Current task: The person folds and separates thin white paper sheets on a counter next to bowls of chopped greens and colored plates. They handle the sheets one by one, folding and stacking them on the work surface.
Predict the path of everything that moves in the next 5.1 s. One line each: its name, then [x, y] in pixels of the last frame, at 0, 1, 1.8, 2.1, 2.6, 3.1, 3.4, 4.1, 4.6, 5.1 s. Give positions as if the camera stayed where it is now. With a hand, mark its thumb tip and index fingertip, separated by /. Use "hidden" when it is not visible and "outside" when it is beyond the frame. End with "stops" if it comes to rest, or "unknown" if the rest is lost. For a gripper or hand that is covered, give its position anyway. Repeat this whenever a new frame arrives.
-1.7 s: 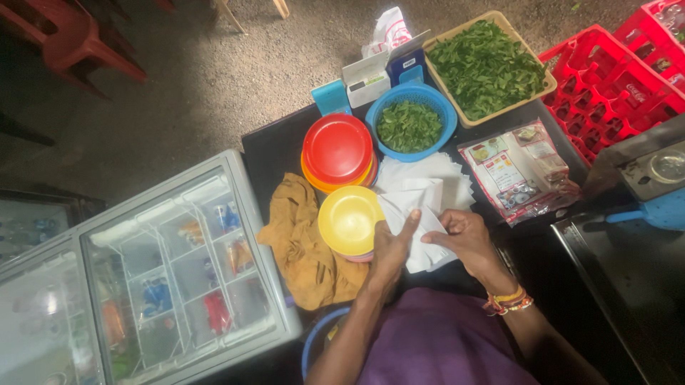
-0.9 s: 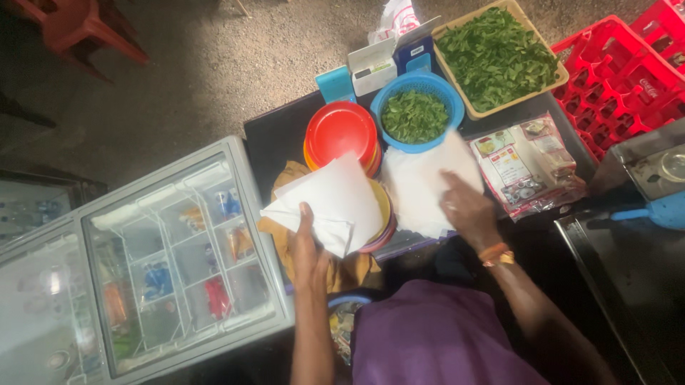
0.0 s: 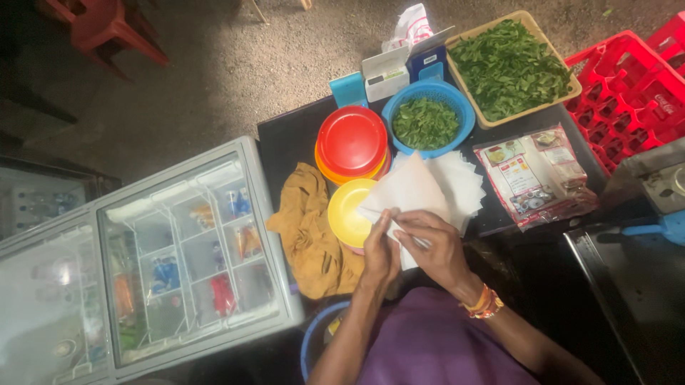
bunch of white paper sheets: [405, 201] [408, 231] [407, 227] [396, 232] [333, 225] [360, 219] [393, 214] [376, 220] [340, 219] [370, 218]
white paper sheet: hidden hidden [430, 214] [428, 229] [508, 158] [439, 193] [439, 193] hidden hidden hidden
white paper sheet: hidden hidden hidden hidden hidden hidden hidden [434, 223] [438, 189] [434, 177]
left hand: [384, 215]/[394, 206] [404, 214]/[400, 201] [407, 216]/[402, 204] [386, 210]/[385, 199] [311, 221]/[313, 212] [343, 212]/[345, 202] [382, 204]/[385, 196] [354, 208]/[364, 202] [305, 218]/[322, 211] [348, 211]/[357, 206]
right hand: [396, 235]/[398, 221] [415, 236]/[426, 236] [418, 240]/[426, 235] [438, 221]/[440, 210] [494, 188]/[482, 166] [426, 197]/[428, 181] [400, 232]/[398, 219] [454, 194]/[451, 189] [424, 202]/[431, 188] [411, 205]/[415, 189]

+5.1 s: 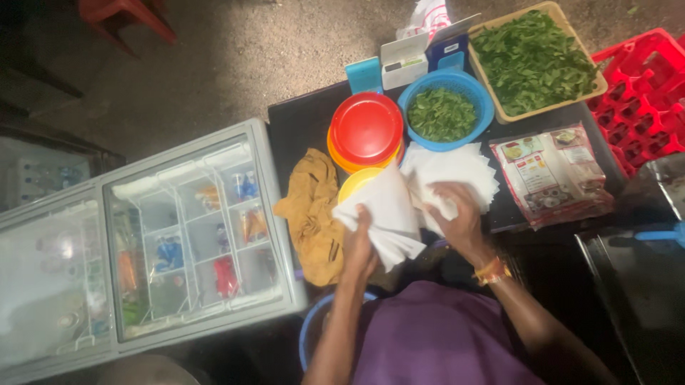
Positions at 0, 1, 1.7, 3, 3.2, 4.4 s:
bunch of white paper sheets: [383, 216] [364, 212] [353, 221] [380, 225] [361, 222] [400, 218]
white paper sheet: hidden hidden hidden [444, 203] [503, 176] [452, 184]
left hand: [361, 208]/[370, 203] [336, 207]/[345, 202] [324, 219]/[337, 213] [361, 212]/[366, 205] [334, 215]/[343, 213] [386, 204]/[392, 197]
right hand: [426, 204]/[432, 188] [466, 194]/[470, 192] [424, 209]/[427, 198] [468, 196]/[467, 189] [547, 174]/[558, 169] [403, 235]/[416, 232]

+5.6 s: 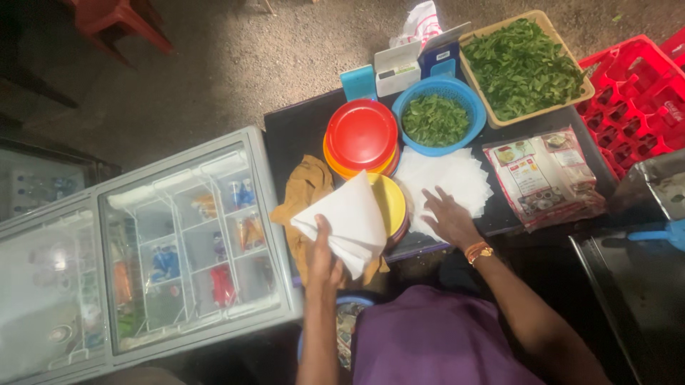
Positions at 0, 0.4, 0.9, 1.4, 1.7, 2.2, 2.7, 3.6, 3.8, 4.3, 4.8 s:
bunch of white paper sheets: [347, 220] [385, 209] [403, 207] [400, 214] [388, 216] [345, 224] [362, 224] [405, 225] [384, 218] [360, 222] [386, 214]
white paper sheet: hidden hidden hidden [415, 205] [429, 207] [512, 142] [449, 191] hidden hidden hidden hidden
white paper sheet: hidden hidden hidden hidden hidden hidden hidden [434, 215] [476, 199] [452, 191] [453, 188]
left hand: [319, 217]/[333, 216] [369, 201]/[374, 197] [390, 199]/[391, 194] [389, 198]/[395, 195] [378, 197]/[378, 193] [323, 217]/[331, 212] [342, 219]/[347, 212] [389, 205]/[393, 198] [358, 209]/[364, 206] [333, 217]/[344, 215] [373, 205]/[376, 199]
right hand: [421, 216]/[424, 202] [411, 223]/[406, 215] [409, 225]/[410, 222] [416, 214]/[417, 214] [452, 197]/[446, 193] [503, 178]/[498, 168] [432, 205]/[434, 189] [441, 212]/[435, 211] [520, 189]/[508, 183] [435, 207]/[438, 194] [418, 217]/[411, 206]

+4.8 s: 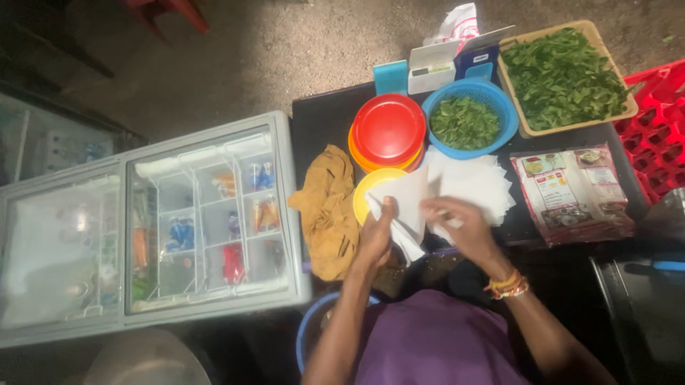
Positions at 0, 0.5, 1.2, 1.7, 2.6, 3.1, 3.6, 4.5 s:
bunch of white paper sheets: [399, 209] [419, 203] [421, 213] [422, 241] [424, 240] [431, 241] [422, 240] [430, 246]
white paper sheet: hidden hidden hidden hidden hidden [445, 247] [430, 242] [436, 234]
left hand: [387, 198]/[391, 193] [410, 197]/[418, 199] [405, 201]/[417, 184] [414, 209]/[430, 192] [424, 211]/[438, 197] [416, 208]/[436, 204] [409, 209]/[429, 204] [426, 229]/[426, 216]
right hand: [431, 215]/[425, 204] [413, 239]/[417, 226] [421, 222]/[419, 215] [425, 228]/[428, 226] [428, 225]/[428, 224] [433, 225]/[434, 220] [430, 238]/[430, 227] [443, 241]/[443, 234]

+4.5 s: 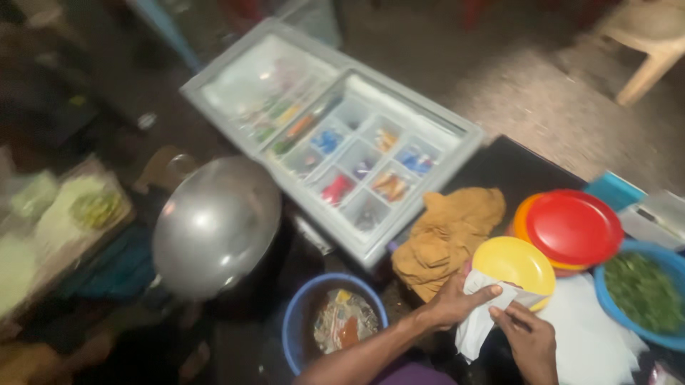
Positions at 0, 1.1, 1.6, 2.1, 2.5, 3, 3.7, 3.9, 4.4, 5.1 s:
bunch of white paper sheets: [484, 310] [468, 324] [469, 335] [402, 293] [386, 335] [505, 309] [500, 288] [497, 284] [527, 312] [477, 255]
white paper sheet: [498, 305] [485, 307] [482, 322] [470, 303] [529, 297] [591, 305] [555, 325] [559, 319] [596, 306] [592, 292]
left hand: [497, 291]/[503, 282] [471, 308]/[475, 303] [468, 319]/[473, 314] [382, 266]/[376, 254] [368, 277]/[426, 286] [542, 284]/[535, 282] [546, 270]/[542, 258] [536, 265]/[530, 256] [582, 298]/[566, 286] [480, 229]/[487, 190]
right hand: [495, 317]/[499, 312] [483, 305]/[487, 298] [480, 314]/[487, 306] [493, 289]/[490, 282] [551, 301]/[566, 297] [548, 350]/[561, 327] [590, 334]/[580, 324] [583, 329]/[575, 320] [561, 311]/[583, 296] [669, 343]/outside

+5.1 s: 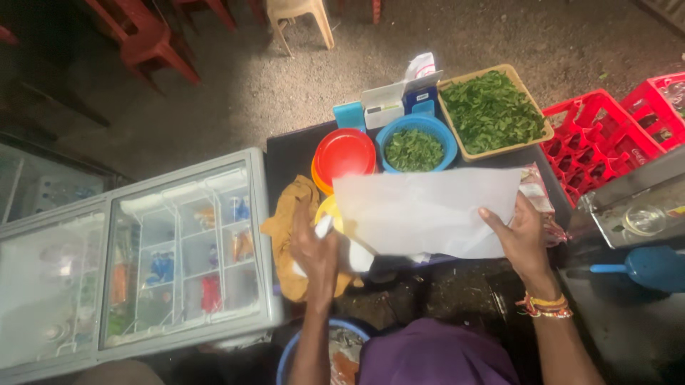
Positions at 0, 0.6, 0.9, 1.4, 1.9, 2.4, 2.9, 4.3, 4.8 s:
bunch of white paper sheets: [340, 248] [379, 246] [390, 262] [371, 240] [367, 243] [383, 234] [369, 206] [356, 211] [366, 245]
white paper sheet: [426, 212] [463, 228] [439, 244] [427, 256] [423, 216] [416, 225] [420, 213] [418, 232] hidden
white paper sheet: hidden hidden hidden hidden hidden hidden hidden [450, 185] [394, 208]
left hand: [330, 226]/[310, 197] [405, 216]/[405, 211] [425, 233]/[426, 223] [385, 198]/[380, 195] [376, 197]/[375, 196] [387, 191]/[384, 182] [338, 184]/[346, 181] [322, 194]/[335, 194] [380, 207]/[382, 200]
right hand: [480, 212]/[486, 189] [495, 222]/[521, 180] [444, 246]/[446, 212] [447, 230]/[447, 227] [471, 182]/[470, 180] [418, 220]/[426, 206] [424, 199]/[438, 180] [483, 175]/[486, 182] [408, 218]/[399, 210]

